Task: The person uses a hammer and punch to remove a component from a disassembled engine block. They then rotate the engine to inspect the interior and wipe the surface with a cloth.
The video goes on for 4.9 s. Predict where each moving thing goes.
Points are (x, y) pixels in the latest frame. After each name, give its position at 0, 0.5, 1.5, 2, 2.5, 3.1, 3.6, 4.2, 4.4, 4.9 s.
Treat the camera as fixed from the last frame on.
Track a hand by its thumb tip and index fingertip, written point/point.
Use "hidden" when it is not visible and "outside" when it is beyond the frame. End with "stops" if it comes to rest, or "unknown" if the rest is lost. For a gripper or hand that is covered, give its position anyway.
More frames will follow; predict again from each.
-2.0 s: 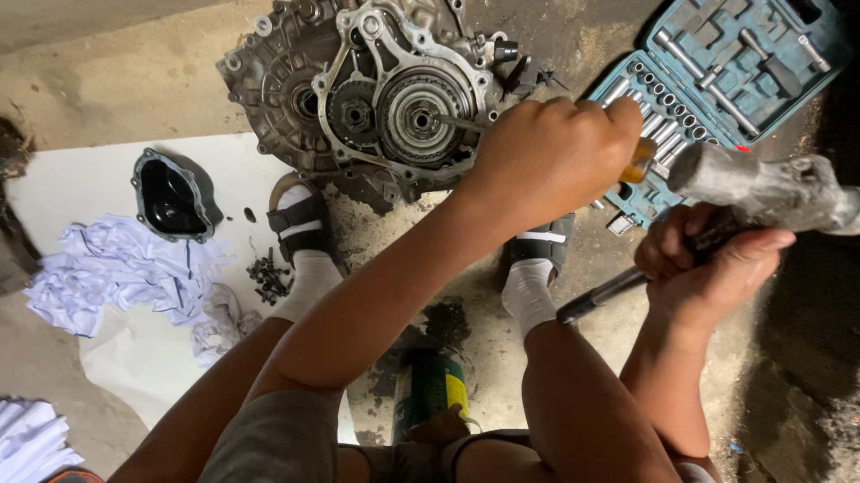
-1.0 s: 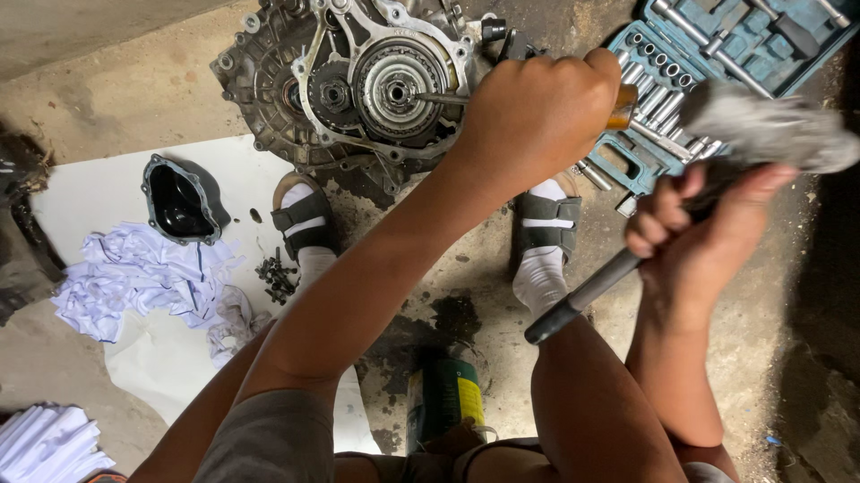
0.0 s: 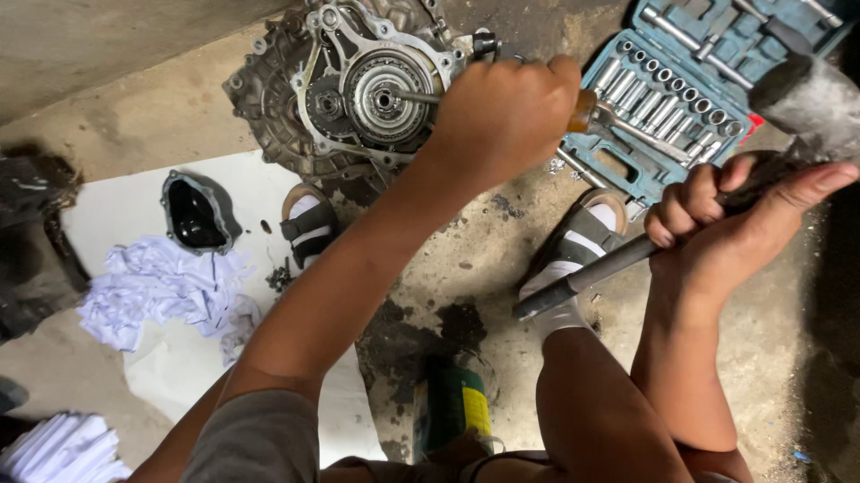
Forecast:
ball-peen hammer with black handle: (746, 188) (681, 188) (656, 198) (634, 209) (633, 204) (633, 197) (626, 187) (665, 186) (618, 190) (642, 178)
screwdriver with amber handle: (500, 105) (506, 121) (460, 74) (483, 125) (500, 138) (502, 116) (493, 112) (489, 118) (487, 120) (502, 114)
left hand: (552, 86)/(537, 92) (557, 106)/(547, 121) (509, 91)/(515, 67) (526, 129)/(519, 127) (555, 138)/(544, 135) (556, 105)/(545, 105) (542, 102)/(532, 103) (543, 116)/(527, 111) (541, 114)/(523, 117) (553, 106)/(542, 105)
right hand: (837, 185)/(719, 208) (743, 178)/(655, 202) (725, 176)/(648, 202) (692, 188)/(626, 208) unknown

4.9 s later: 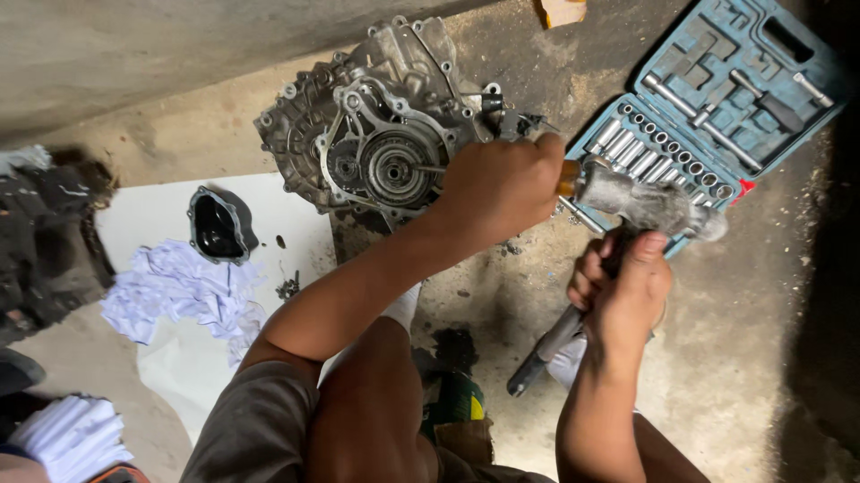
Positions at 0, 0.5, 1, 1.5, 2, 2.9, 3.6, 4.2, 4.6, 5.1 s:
ball-peen hammer with black handle: (621, 248) (688, 286) (642, 311) (660, 352) (707, 359) (685, 399) (700, 384) (690, 375) (691, 368) (688, 364)
screwdriver with amber handle: (501, 174) (520, 191) (512, 199) (513, 202) (514, 196) (538, 209) (533, 197) (537, 188) stops
left hand: (547, 172)/(537, 170) (561, 186)/(555, 189) (576, 196)/(550, 201) (568, 211)/(549, 200) (571, 206)/(541, 199) (589, 204)/(566, 210) (572, 198)/(570, 198) (568, 191)/(572, 191) (579, 196)/(575, 188) (586, 194)/(581, 183)
right hand: (671, 240)/(613, 256) (766, 302)/(669, 289) (712, 323)/(632, 304) (698, 398)/(650, 345) (718, 379)/(697, 364) (702, 462)/(671, 388) (779, 413)/(679, 369) (769, 394)/(673, 360) (773, 386)/(674, 353) (760, 381)/(670, 349)

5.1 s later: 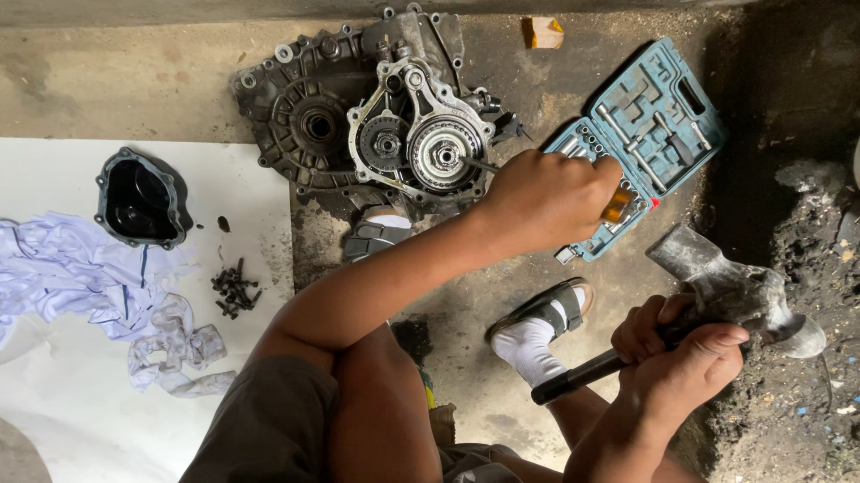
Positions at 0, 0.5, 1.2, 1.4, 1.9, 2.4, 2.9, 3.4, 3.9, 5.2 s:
ball-peen hammer with black handle: (683, 330) (681, 329) (692, 324) (693, 304) (681, 281) (737, 332) (716, 329) (710, 328) (707, 329) (699, 324)
left hand: (589, 195)/(587, 185) (577, 189)/(580, 186) (578, 187)/(580, 182) (576, 187)/(578, 181) (588, 184)/(581, 178) (590, 211)/(589, 204) (581, 187)/(582, 178) (578, 187)/(579, 180) (586, 195)/(585, 186) (580, 183)/(581, 177)
right hand: (748, 336)/(658, 321) (749, 334)/(658, 322) (773, 333)/(674, 318) (786, 305)/(679, 303) (771, 283)/(692, 278) (840, 335)/(724, 325) (808, 324)/(702, 326) (802, 324)/(698, 320) (795, 325)/(694, 320) (784, 316)/(686, 314)

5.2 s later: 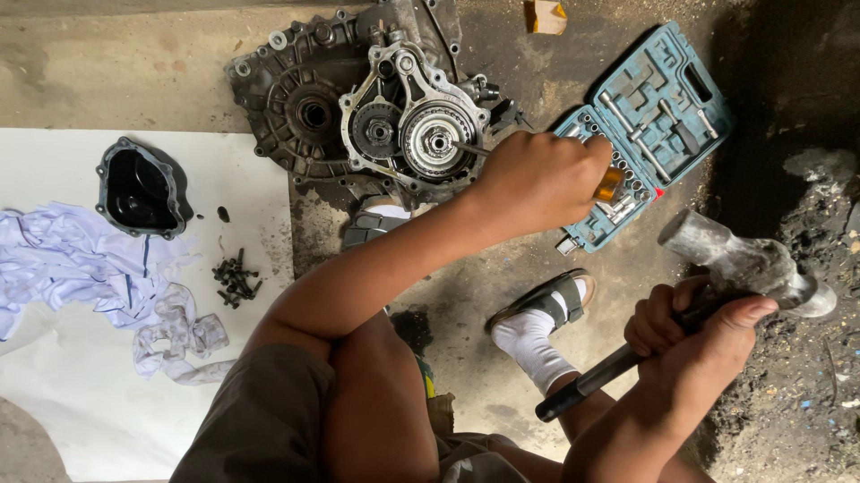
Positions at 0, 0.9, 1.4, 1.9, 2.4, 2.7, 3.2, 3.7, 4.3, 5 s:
ball-peen hammer with black handle: (696, 314) (645, 275) (702, 308) (694, 310) (699, 308) (654, 280) (773, 340) (743, 327) (723, 319) (795, 321)
screwdriver with amber handle: (540, 166) (536, 156) (544, 179) (541, 168) (539, 168) (535, 164) (542, 169) (545, 163) (544, 156) (549, 151)
left hand: (578, 171)/(579, 165) (587, 161)/(576, 165) (583, 187)/(579, 185) (582, 177)/(581, 170) (579, 172)/(578, 166) (573, 169)/(571, 167) (581, 170)/(578, 168) (586, 169)/(583, 161) (586, 166)/(586, 151) (590, 160)/(587, 147)
right hand: (782, 306)/(684, 304) (693, 266)/(636, 287) (789, 301)/(692, 302) (780, 300)/(684, 303) (790, 309)/(689, 305) (725, 277)/(649, 286) outside/(756, 343) (848, 344)/(728, 316) (828, 329)/(709, 313) outside/(783, 296)

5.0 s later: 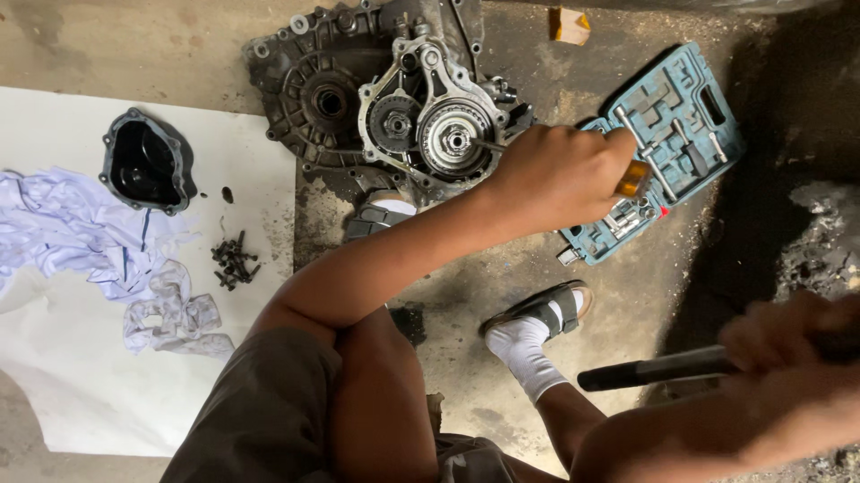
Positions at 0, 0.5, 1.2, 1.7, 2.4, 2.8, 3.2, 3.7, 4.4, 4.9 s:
ball-peen hammer with black handle: (793, 352) (749, 326) (692, 319) (686, 308) (780, 265) (722, 248) (710, 311) (629, 293) (613, 285) (599, 280)
screwdriver with amber handle: (563, 161) (583, 194) (565, 166) (565, 159) (568, 154) (578, 186) (547, 206) (416, 171) (399, 165) (420, 165)
left hand: (603, 173)/(601, 161) (633, 200)/(621, 195) (607, 177)/(605, 163) (611, 163)/(608, 154) (611, 152)/(608, 149) (624, 164)/(609, 176) (598, 221)/(577, 195) (433, 163)/(443, 123) (427, 183)/(426, 127) (452, 167)/(422, 145)
right hand: outside/(783, 325) (850, 321)/(732, 319) (768, 313)/(677, 316) (759, 302)/(673, 304) outside/(768, 269) (783, 221)/(713, 252) (800, 302)/(705, 301) (671, 276)/(613, 293) (650, 271)/(600, 290) (631, 259)/(584, 280)

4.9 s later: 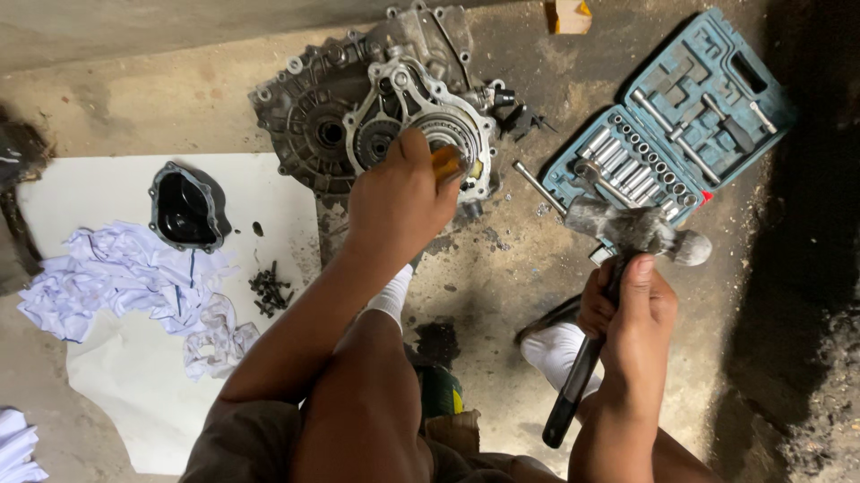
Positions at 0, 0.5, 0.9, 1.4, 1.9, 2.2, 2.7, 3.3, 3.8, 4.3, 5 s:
ball-peen hammer with black handle: (618, 282) (562, 267) (529, 311) (523, 353) (542, 361) (541, 360) (539, 361) (543, 359) (538, 357) (525, 320) (465, 304)
screwdriver with amber handle: (419, 181) (394, 177) (418, 186) (381, 171) (385, 150) (382, 138) (404, 182) (356, 211) (415, 286) (494, 286) (432, 310)
left hand: (452, 179)/(418, 161) (430, 193)/(437, 142) (442, 190)/(426, 155) (414, 190)/(442, 146) (418, 183)/(455, 153) (408, 174)/(452, 151) (430, 191)/(430, 147) (404, 229)/(393, 194) (458, 312)/(465, 286) (516, 299)/(503, 279) (402, 133)/(407, 72)
right hand: (650, 256)/(603, 283) (581, 225)/(562, 261) (539, 261)/(531, 290) (532, 299)/(523, 321) (538, 302)/(528, 323) (538, 304)/(528, 325) (536, 305)/(528, 326) (537, 300)/(528, 323) (544, 298)/(534, 322) (542, 276)/(528, 295) (416, 193)/(463, 146)

